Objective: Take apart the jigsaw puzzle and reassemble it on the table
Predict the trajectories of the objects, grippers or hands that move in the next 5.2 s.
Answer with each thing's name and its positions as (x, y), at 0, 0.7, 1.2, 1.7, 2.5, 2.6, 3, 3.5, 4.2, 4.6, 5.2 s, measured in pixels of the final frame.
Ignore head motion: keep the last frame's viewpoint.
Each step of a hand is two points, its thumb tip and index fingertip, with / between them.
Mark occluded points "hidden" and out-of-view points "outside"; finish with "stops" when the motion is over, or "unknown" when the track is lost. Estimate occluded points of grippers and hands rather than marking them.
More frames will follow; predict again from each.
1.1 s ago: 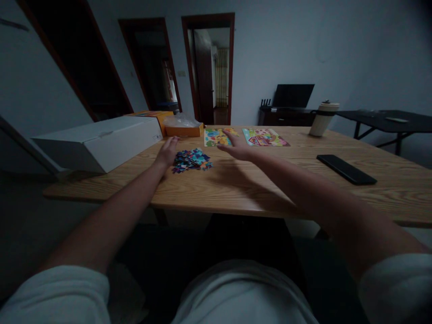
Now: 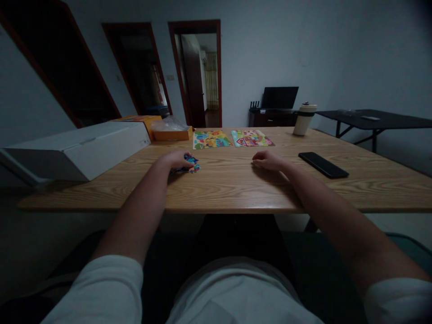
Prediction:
teal puzzle piece: hidden (216, 161) (222, 165) (233, 169) (270, 158) (270, 158) (269, 160) (267, 159) (271, 158) stops
dark blue and purple puzzle piece: hidden hidden hidden hidden (170, 146) (170, 145) (174, 142) (188, 142) (222, 167) (221, 167) (232, 164)
left hand: (193, 167)/(193, 162) (216, 156)/(219, 155) (223, 160)/(226, 156) (219, 163)/(221, 160) (178, 154)/(175, 145) (178, 153)/(174, 142) (179, 149)/(176, 145) (190, 145)/(190, 145) (182, 165)/(179, 159) (183, 155)/(182, 154) (230, 176)/(230, 167)
right hand: (254, 163)/(252, 163) (253, 163)/(251, 163) (237, 164)/(235, 165) (239, 166)/(241, 170) (274, 155)/(277, 161) (275, 156)/(277, 162) (275, 159)/(277, 164) (266, 160)/(268, 162) (266, 156)/(271, 152) (223, 172)/(218, 170) (239, 165)/(234, 163)

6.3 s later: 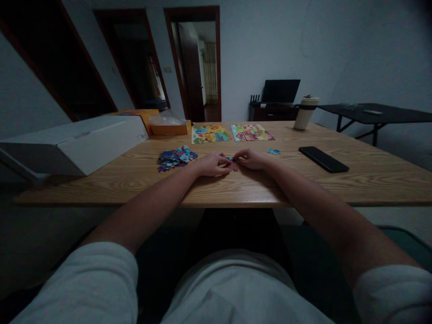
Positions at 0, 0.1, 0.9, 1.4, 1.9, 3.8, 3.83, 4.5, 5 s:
reddish-brown puzzle piece with teal tip: (232, 167) (232, 167) (232, 167) (232, 167) (231, 167) (239, 174) stops
blue and orange puzzle piece: hidden hidden hidden hidden hidden hidden hidden (159, 149) (193, 149)
left hand: (230, 172)/(232, 165) (231, 172)/(233, 166) (232, 171)/(234, 165) (232, 171)/(233, 165) (228, 166)/(228, 159) (165, 164)/(167, 155) (163, 165)/(166, 156) (160, 156)/(160, 146) (189, 156)/(192, 144)
right hand: (238, 162)/(232, 162) (239, 162)/(232, 162) (239, 162)/(231, 163) (238, 163)/(231, 163) (240, 159)/(236, 156) (237, 163)/(235, 161) (236, 163)/(235, 162) (234, 175)/(233, 167) (237, 172)/(234, 166)

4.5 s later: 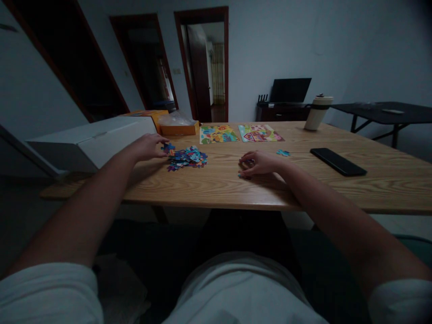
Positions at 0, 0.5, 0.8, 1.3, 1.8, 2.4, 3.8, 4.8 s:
blue and orange puzzle piece: (168, 148) (201, 149) (218, 155) (243, 160) (250, 159) (248, 159) (246, 161) hidden
left hand: (170, 155)/(169, 145) (197, 156)/(201, 144) (212, 160)/(219, 151) (235, 161)/(243, 157) (238, 164)/(243, 160) (237, 159)/(238, 158) (233, 162)/(237, 158) (234, 163)/(235, 159)
right hand: (241, 175)/(241, 167) (245, 172)/(241, 167) (254, 164)/(251, 162) (250, 157)/(246, 157) (254, 155)/(251, 153) (252, 157)/(247, 156) (246, 165)/(243, 161) (251, 175)/(256, 171)

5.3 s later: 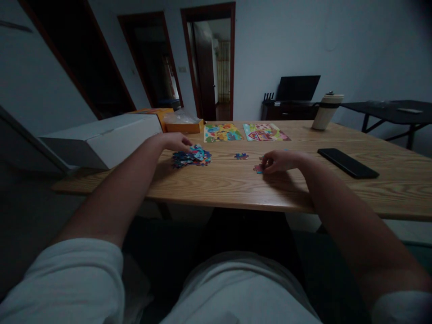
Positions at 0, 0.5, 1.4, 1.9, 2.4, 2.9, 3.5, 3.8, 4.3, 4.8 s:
reddish-brown puzzle piece with teal tip: (260, 168) (262, 166) (256, 173) (256, 173) (244, 187) stops
blue and orange puzzle piece: hidden hidden (268, 158) (259, 163) (255, 167) (260, 170) stops
orange and dark blue puzzle piece: hidden hidden (231, 175) (234, 169) (242, 154) (262, 156) (259, 161) (259, 160) (259, 157) (258, 162)
left hand: (191, 151)/(191, 147) (197, 164)/(202, 156) (234, 182)/(233, 179) (233, 176)/(240, 164) (239, 156)/(243, 146) (256, 169)/(253, 169) (257, 173)/(256, 164) (258, 173)/(257, 168) (258, 174)/(258, 162) (258, 173)/(258, 166)
right hand: (263, 175)/(264, 169) (264, 173)/(265, 169) (270, 156)/(267, 152) (262, 168)/(262, 163) (254, 173)/(262, 172) (264, 156)/(264, 153) (262, 163)/(260, 160) (261, 164)/(262, 162) (258, 157)/(263, 159) (258, 162)/(261, 162)

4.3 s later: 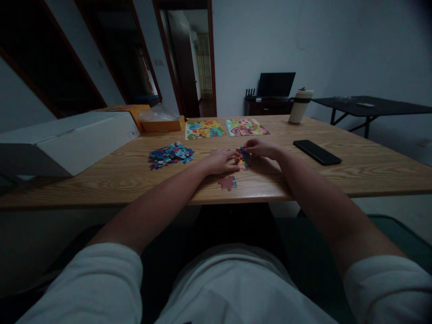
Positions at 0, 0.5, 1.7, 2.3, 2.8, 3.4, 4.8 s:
reddish-brown puzzle piece with teal tip: (227, 183) (227, 183) (228, 183) (228, 175) (229, 171) (227, 169) (242, 181)
orange and dark blue puzzle piece: (242, 153) (241, 157) (239, 160) stops
left hand: (240, 169)/(241, 157) (240, 169)/(240, 161) (229, 192)/(226, 188) (224, 178)/(228, 175) (227, 170)/(234, 171) (230, 176)/(230, 172) (235, 184)/(244, 186)
right hand: (240, 152)/(245, 154) (240, 158)/(244, 158) (240, 162)/(241, 160) stops

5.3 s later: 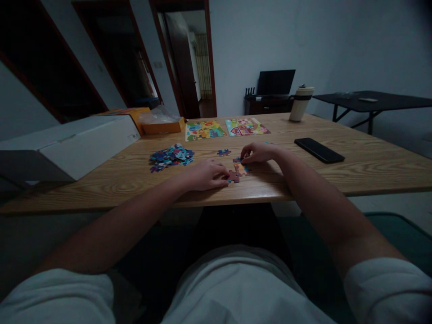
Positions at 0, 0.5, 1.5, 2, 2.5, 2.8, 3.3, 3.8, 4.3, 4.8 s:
reddish-brown puzzle piece with teal tip: (233, 176) (245, 185) (239, 184) (187, 176) (177, 173) stops
left hand: (228, 183)/(235, 180) (241, 181)/(246, 184) (239, 190)/(239, 183) (186, 180)/(190, 180) (185, 161)/(188, 159) (218, 155)/(220, 149) (225, 156)/(227, 152) (221, 160)/(224, 157) (174, 162)/(173, 156) unknown
right hand: (241, 164)/(241, 161) (242, 164)/(241, 161) (241, 163)/(241, 161) (242, 164)/(243, 162) (235, 154)/(234, 150) (242, 158)/(243, 159) (243, 165)/(240, 161) (243, 166)/(242, 162) stops

